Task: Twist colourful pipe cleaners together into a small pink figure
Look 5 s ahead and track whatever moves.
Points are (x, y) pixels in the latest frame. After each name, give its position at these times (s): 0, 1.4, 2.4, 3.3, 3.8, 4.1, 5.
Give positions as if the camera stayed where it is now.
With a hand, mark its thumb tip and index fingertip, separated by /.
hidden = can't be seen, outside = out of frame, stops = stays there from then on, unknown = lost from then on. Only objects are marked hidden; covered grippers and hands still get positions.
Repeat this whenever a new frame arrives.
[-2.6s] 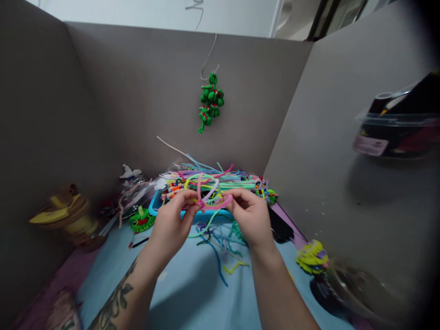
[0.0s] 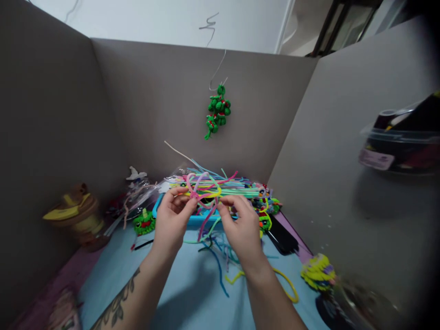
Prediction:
pink and multicoloured pipe cleaner figure: (197, 195) (196, 200) (197, 197) (206, 208) (209, 204) (212, 201) (205, 200)
left hand: (198, 198)/(188, 191) (200, 200)/(188, 195) (198, 197)/(183, 195) (206, 212)/(194, 207) (201, 207)/(193, 198) (197, 204)/(193, 198) (205, 205)/(203, 198)
right hand: (220, 204)/(217, 204) (213, 213)/(195, 203) (212, 203)/(210, 198) (208, 209)/(210, 211) (212, 204)/(212, 207) (214, 205)/(215, 211) (223, 198)/(221, 197)

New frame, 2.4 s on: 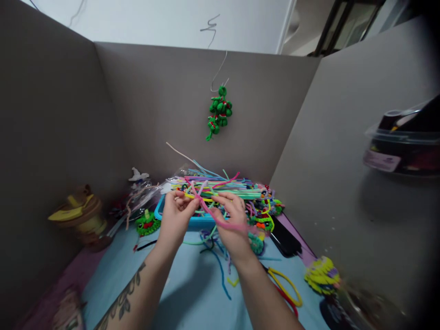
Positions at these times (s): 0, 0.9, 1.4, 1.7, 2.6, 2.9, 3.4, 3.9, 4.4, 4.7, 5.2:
pink and multicoloured pipe cleaner figure: (199, 198) (208, 210) (211, 205) (213, 203) (207, 201) (210, 207) (212, 209) (204, 203) (206, 206) (213, 212) (208, 207)
left hand: (200, 199)/(184, 196) (208, 213)/(195, 208) (202, 208)/(195, 199) (199, 205)/(194, 199) (206, 206)/(204, 199) (212, 210)/(211, 204) (215, 214)/(214, 209) (206, 207)/(203, 202) (209, 210)/(206, 203) (215, 217)/(215, 212) (208, 210)/(207, 204)
right hand: (214, 204)/(211, 199) (210, 210)/(212, 212) (214, 206)/(214, 209) (216, 206)/(217, 213) (225, 199)/(223, 198) (219, 205)/(218, 204) (219, 203)/(218, 206) (241, 201)/(238, 199) (238, 202)/(233, 203) (231, 203)/(227, 204) (222, 211)/(224, 209)

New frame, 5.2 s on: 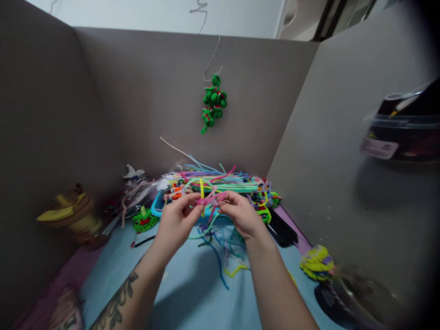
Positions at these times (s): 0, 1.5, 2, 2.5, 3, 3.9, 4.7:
pink and multicoloured pipe cleaner figure: (203, 202) (194, 193) (197, 196) (195, 194) (194, 194) (204, 204) (205, 204)
left hand: (204, 205)/(202, 199) (198, 196)/(192, 191) (201, 200)/(196, 196) (199, 198)/(193, 193) (194, 199)/(191, 193) (204, 207)/(198, 204) (196, 203)/(193, 198)
right hand: (217, 205)/(220, 203) (211, 200)/(208, 193) (215, 205)/(202, 196) (211, 206)/(196, 195) (201, 213)/(193, 199) (210, 204)/(208, 205) (211, 203)/(211, 207)

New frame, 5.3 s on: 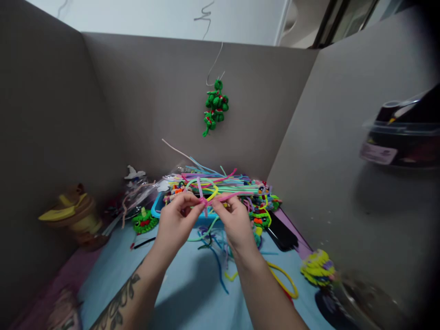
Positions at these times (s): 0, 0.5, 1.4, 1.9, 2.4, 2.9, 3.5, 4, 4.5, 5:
pink and multicoloured pipe cleaner figure: (206, 202) (207, 203) (202, 204) (201, 203) (200, 206) (198, 201) (192, 194) (187, 191) (183, 190) (194, 196)
left hand: (205, 205)/(201, 205) (208, 207)/(201, 204) (206, 207)/(198, 203) (205, 207)/(198, 203) (205, 211)/(197, 206) (201, 205)/(193, 203) (194, 197)/(185, 198) (190, 194)/(179, 196) (187, 192)/(175, 194) (198, 199)/(190, 192)
right hand: (213, 200)/(212, 202) (217, 201)/(217, 206) (234, 196)/(230, 191) (230, 198)/(225, 201) (220, 203)/(221, 206) (217, 203)/(220, 206) (207, 213)/(215, 207) (210, 211)/(204, 195) (208, 218)/(194, 193) (209, 205)/(202, 199)

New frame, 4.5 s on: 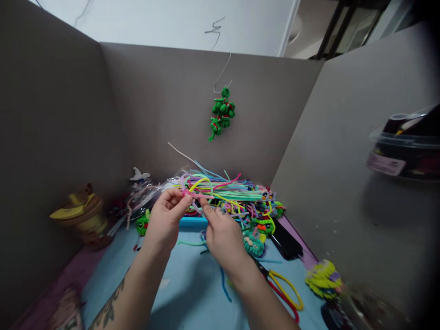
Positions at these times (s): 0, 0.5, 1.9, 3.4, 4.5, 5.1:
pink and multicoloured pipe cleaner figure: (189, 193) (200, 200) (195, 198) (212, 211) (211, 205) (202, 199)
left hand: (193, 196)/(181, 197) (204, 203)/(195, 196) (198, 203)/(194, 200) (209, 215)/(207, 209) (211, 210)/(209, 198) (206, 201)/(194, 188)
right hand: (212, 222)/(199, 197) (214, 209)/(207, 203) (202, 220)/(197, 206) (216, 211)/(214, 213) (215, 204)/(214, 212) (211, 211)/(206, 213)

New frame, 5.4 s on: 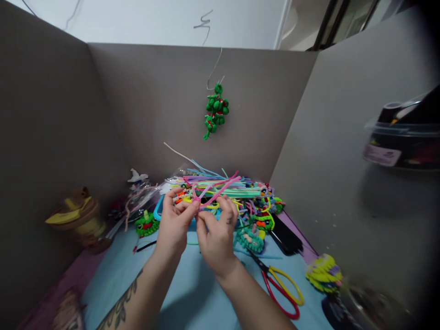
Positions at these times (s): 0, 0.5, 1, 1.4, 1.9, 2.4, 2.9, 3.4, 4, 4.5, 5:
pink and multicoloured pipe cleaner figure: (197, 201) (204, 205) (210, 201) (215, 198) (224, 197) (214, 200) (207, 204) (203, 203) (204, 207) (206, 210) (203, 204)
left hand: (200, 200)/(184, 190) (206, 203)/(194, 192) (201, 205)/(197, 201) (212, 212)/(215, 214) (216, 218)/(219, 219) (198, 202)/(191, 195) (208, 208)/(206, 205) (207, 209)/(203, 202) (207, 212)/(206, 208) (210, 217)/(212, 213) (204, 210)/(204, 205)
right hand: (203, 216)/(196, 215) (210, 205)/(209, 205) unknown

